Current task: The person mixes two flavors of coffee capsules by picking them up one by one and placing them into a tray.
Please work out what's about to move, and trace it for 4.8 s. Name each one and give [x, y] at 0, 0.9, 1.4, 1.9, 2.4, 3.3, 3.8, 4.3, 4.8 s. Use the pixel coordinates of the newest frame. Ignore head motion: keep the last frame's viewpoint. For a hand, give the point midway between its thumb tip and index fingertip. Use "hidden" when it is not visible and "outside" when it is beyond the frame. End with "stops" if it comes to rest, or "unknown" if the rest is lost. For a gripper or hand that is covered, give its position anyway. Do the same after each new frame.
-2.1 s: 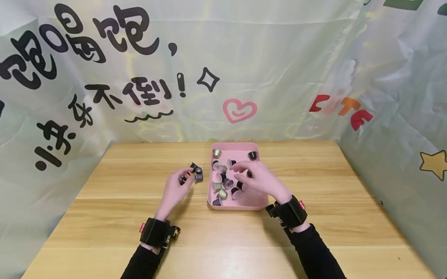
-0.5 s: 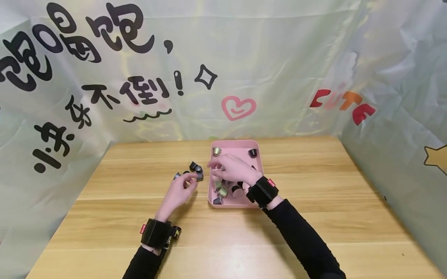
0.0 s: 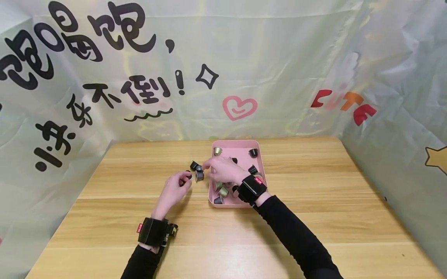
blue-purple coffee capsule: [200, 177] [200, 178] [201, 173] [218, 166] [243, 162] [238, 177] stops
right hand: [208, 172] [205, 181] [200, 177] [216, 170] [242, 165] [246, 168] [251, 173] [250, 174] [249, 177]

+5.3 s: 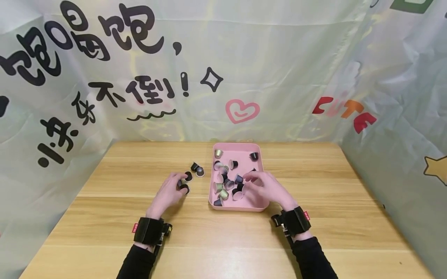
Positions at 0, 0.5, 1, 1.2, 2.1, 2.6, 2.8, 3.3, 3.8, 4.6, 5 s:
gray-purple coffee capsule: [180, 184] [181, 189] [179, 189] [178, 187] [184, 181] [221, 170] [228, 167] [241, 167] stops
left hand: [189, 183] [189, 191] [188, 192] [188, 190] [195, 178] [232, 172] [234, 169] [213, 169] [196, 181] stops

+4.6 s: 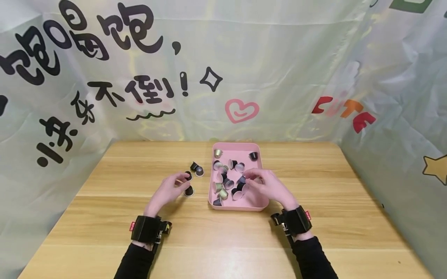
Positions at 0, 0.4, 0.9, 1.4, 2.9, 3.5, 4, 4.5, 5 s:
black coffee capsule: [189, 191] [189, 191] [189, 191] [189, 191] [189, 191] [189, 193] [189, 195] [222, 179] [241, 178]
left hand: [192, 181] [194, 182] [197, 184] [195, 183] [185, 181] [182, 183] [181, 184] [183, 181] [184, 180]
right hand: [248, 180] [242, 184] [238, 185] [232, 187] [198, 191] [191, 195] [192, 197] [221, 180] [242, 179]

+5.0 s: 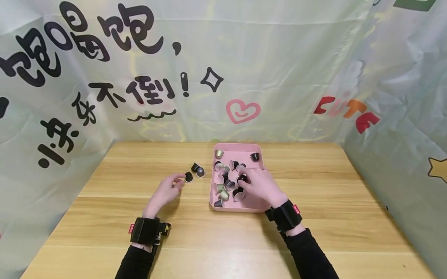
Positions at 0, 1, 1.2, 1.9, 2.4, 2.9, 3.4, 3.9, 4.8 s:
right hand: [243, 180] [242, 178] [241, 178] [230, 175] [218, 173] [208, 172] [204, 174] [201, 174] [200, 176]

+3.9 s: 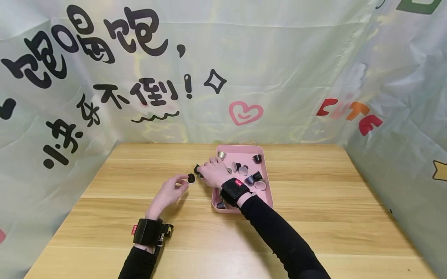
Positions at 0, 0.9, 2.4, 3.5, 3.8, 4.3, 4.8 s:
metallic gray coffee capsule: [201, 172] [200, 174] [243, 159] stops
left hand: [190, 182] [191, 182] [192, 182] [193, 178] [197, 173] [200, 173] [203, 175]
right hand: [204, 175] [203, 177] [250, 163] [270, 170] [268, 170] [267, 170] [265, 175]

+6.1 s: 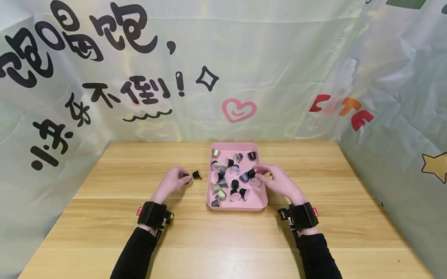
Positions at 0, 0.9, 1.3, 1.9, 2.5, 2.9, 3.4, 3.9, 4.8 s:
black coffee capsule: [187, 179] [200, 179] [206, 179] [214, 178] [215, 178] [214, 179] [214, 180] [215, 181] [229, 182]
left hand: [194, 178] [204, 177] [211, 177] [218, 177] [220, 179] [221, 180] [222, 181] [223, 182] [225, 173]

